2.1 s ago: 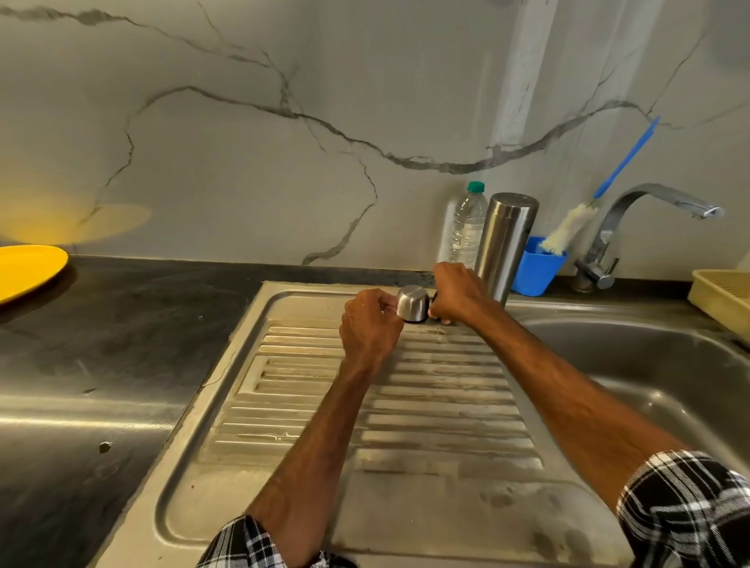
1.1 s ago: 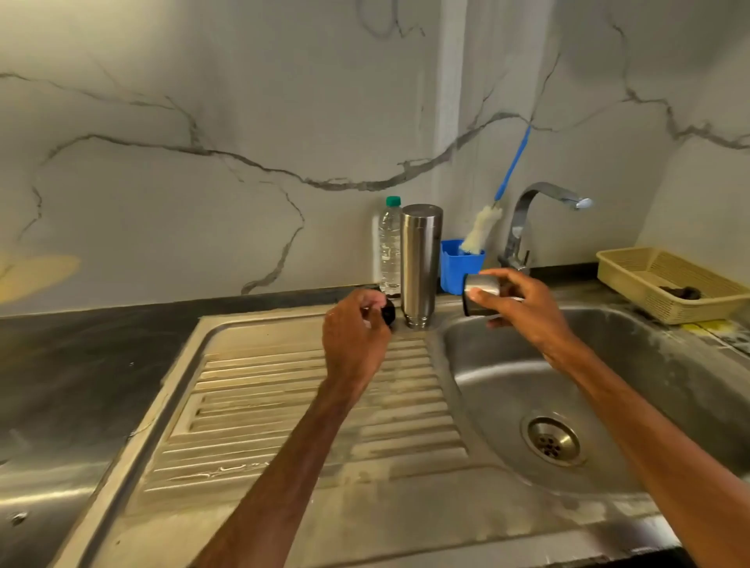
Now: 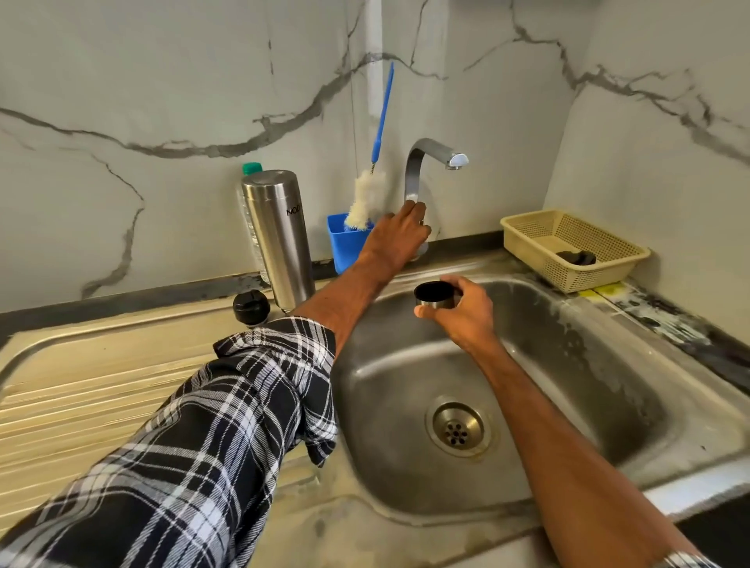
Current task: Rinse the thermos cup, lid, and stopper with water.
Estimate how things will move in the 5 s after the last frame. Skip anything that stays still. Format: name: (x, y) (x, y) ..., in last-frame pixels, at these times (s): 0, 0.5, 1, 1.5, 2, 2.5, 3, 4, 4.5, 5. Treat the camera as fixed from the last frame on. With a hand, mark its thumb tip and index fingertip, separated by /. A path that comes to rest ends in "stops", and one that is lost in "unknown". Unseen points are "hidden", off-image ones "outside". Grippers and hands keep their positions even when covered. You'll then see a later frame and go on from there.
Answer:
small steel thermos cup lid: (435, 296) (440, 295) (445, 297) (440, 296) (451, 286) (445, 291) (444, 299) (438, 305) (446, 297) (432, 318)
left hand: (412, 239)/(418, 224) (406, 260)/(420, 229) (408, 316)/(409, 300) (430, 330)/(416, 303) (457, 297)/(442, 264) (443, 288)/(434, 270) (424, 341)/(411, 315) (420, 317)/(420, 305) (412, 333)/(405, 310) (423, 307)/(418, 303)
right hand: (417, 310)/(438, 283) (420, 311)/(440, 286) (424, 309)/(445, 286) (421, 308)/(440, 290) (464, 287)/(442, 293) (443, 277)/(429, 284) (423, 315)/(438, 292) (436, 289)/(428, 296) (424, 317)/(444, 289) (429, 300)/(428, 304)

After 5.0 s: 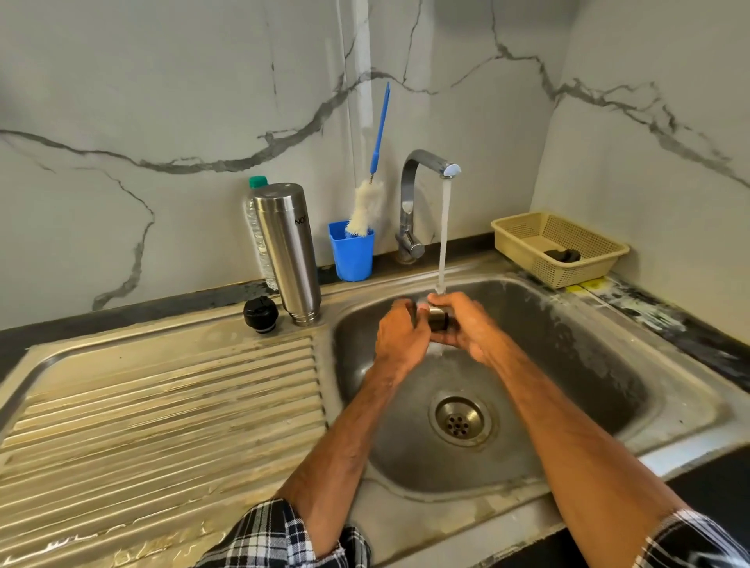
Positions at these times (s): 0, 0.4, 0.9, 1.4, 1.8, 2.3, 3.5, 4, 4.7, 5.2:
small steel thermos cup lid: (432, 316) (456, 293) (452, 286) (444, 286) (443, 289) (440, 288) (418, 307) (411, 343) (332, 316) (214, 317)
left hand: (424, 307)/(419, 303) (454, 274)/(442, 271) (448, 266)/(461, 271) (427, 281)/(436, 275) (414, 274)/(422, 251) (417, 272)/(422, 247) (383, 339)/(383, 310) (398, 358)/(381, 303) (346, 349)/(329, 314) (235, 331)/(213, 321)
right hand: (429, 299)/(428, 303) (450, 284)/(427, 286) (447, 293)/(437, 290) (454, 275)/(435, 281) (455, 281)/(436, 282) (453, 282)/(429, 283) (396, 316)/(423, 308) (392, 349)/(417, 343) (308, 327)/(324, 318) (330, 316)/(335, 339)

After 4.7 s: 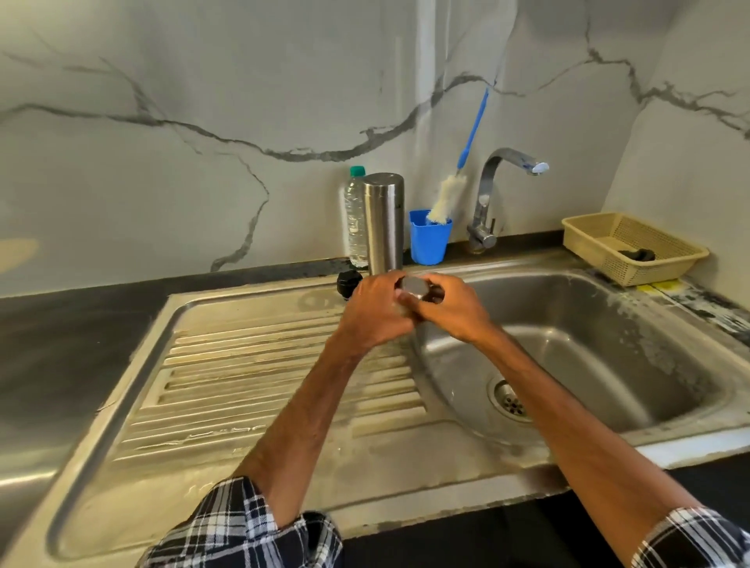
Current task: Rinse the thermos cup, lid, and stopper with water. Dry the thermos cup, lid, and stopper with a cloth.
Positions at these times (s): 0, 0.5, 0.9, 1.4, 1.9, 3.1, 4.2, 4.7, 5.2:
small steel thermos cup lid: (416, 288) (312, 284) (315, 286) stops
dark olive cloth: (637, 254) (637, 254) (637, 254) (637, 254) (637, 254) (629, 251) (533, 240) (462, 303) (433, 314)
left hand: (426, 317)/(411, 288) (328, 297)/(310, 287) (326, 300)/(309, 285) (329, 300)/(302, 275) (383, 308)/(375, 271) (594, 305)/(613, 252) (540, 217)/(524, 218) (454, 292)/(451, 269) (431, 286)/(430, 283)
right hand: (398, 295)/(408, 290) (410, 290)/(412, 310) (414, 293)/(414, 300) (419, 291)/(419, 297) (439, 296)/(439, 297) (624, 249)/(646, 231) (564, 222)/(554, 205) (464, 285)/(448, 256) (432, 295)/(430, 291)

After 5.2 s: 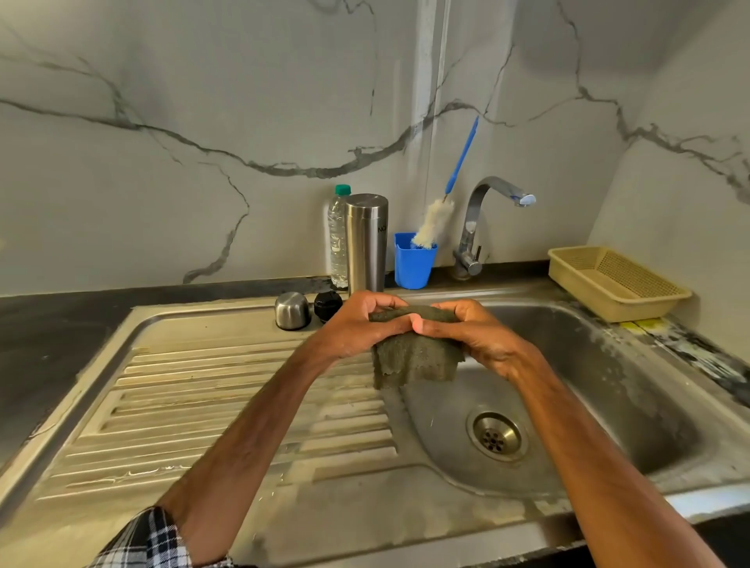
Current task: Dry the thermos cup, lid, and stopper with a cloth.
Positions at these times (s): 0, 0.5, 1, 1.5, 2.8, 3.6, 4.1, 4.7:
steel thermos flask: (367, 248) (367, 248) (367, 248) (367, 248) (405, 319) (421, 353) (428, 298) (369, 292)
dark olive cloth: (416, 347) (417, 339) (408, 367) (439, 334) (458, 342) (501, 331) (501, 325) (486, 339)
left hand: (416, 317)/(415, 313) (400, 326)/(391, 308) (410, 328)/(410, 313) (391, 283)/(340, 255) (401, 314)/(408, 323) (418, 360)/(421, 326) (403, 331)/(425, 315) (350, 284)/(375, 291)
right hand: (417, 326)/(415, 320) (420, 324)/(423, 319) (409, 355)/(406, 344) (435, 313)/(442, 310) (461, 342)/(448, 306) (500, 320)/(489, 307) (509, 317)/(488, 308) (489, 321)/(478, 313)

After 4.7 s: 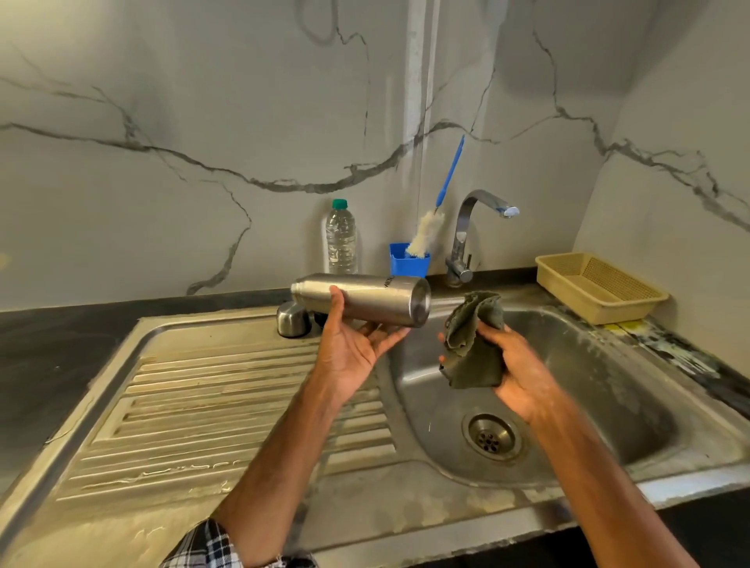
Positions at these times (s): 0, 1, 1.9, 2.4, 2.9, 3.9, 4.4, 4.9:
steel thermos flask: (363, 299) (402, 336) (391, 318) (384, 314) (388, 313) (406, 322) (412, 326) (427, 336)
dark olive cloth: (473, 341) (444, 356) (419, 344) (404, 373) (429, 369) (434, 350) (428, 361) (442, 336)
left hand: (345, 292)/(368, 298) (392, 315)/(396, 336) (390, 320)/(399, 327) (386, 317)/(395, 327) (386, 320)/(399, 323) (401, 332)/(411, 318) (408, 336)/(417, 320) (422, 344)/(431, 329)
right hand: (475, 324)/(465, 316) (444, 348)/(427, 314) (437, 358)/(409, 319) (432, 384)/(391, 363) (443, 376)/(419, 335) (454, 372)/(422, 326) (450, 374)/(417, 337) (461, 363)/(439, 311)

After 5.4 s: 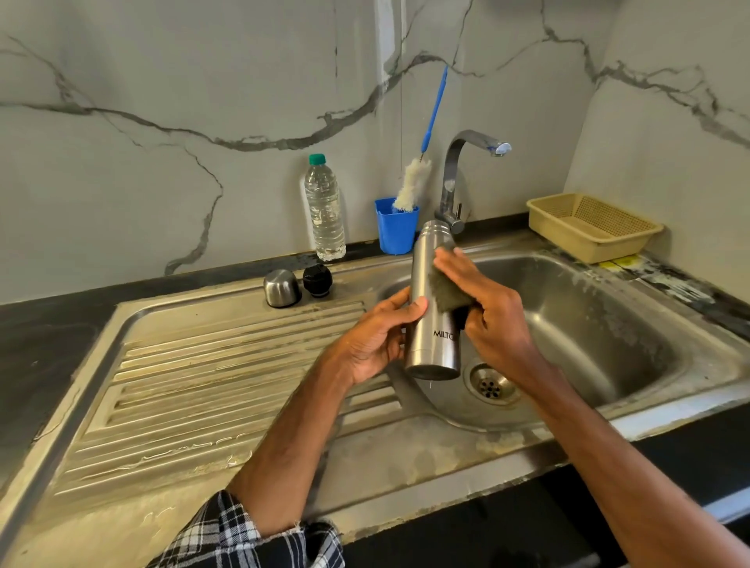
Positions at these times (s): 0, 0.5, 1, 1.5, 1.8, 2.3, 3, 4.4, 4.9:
steel thermos flask: (434, 301) (446, 314) (447, 321) (439, 307) (435, 311) (382, 278) (373, 272) (424, 296) (419, 299)
dark olive cloth: (451, 285) (459, 284) (467, 284) (477, 289) (460, 295) (414, 330) (429, 341) (443, 297) (429, 284)
left hand: (429, 307)/(437, 292) (439, 318)/(448, 303) (437, 325)/(448, 307) (432, 309)/(443, 309) (430, 305)/(437, 309) (377, 278)/(390, 285) (370, 267)/(377, 272) (419, 290)/(425, 287) (414, 291)/(409, 269)
right hand: (470, 308)/(445, 258) (474, 302)/(448, 263) (488, 300)/(458, 263) (492, 301)/(484, 242) (480, 311)/(462, 256) (435, 339)/(402, 311) (452, 339)/(417, 294) (464, 319)/(433, 276) (446, 296)/(417, 264)

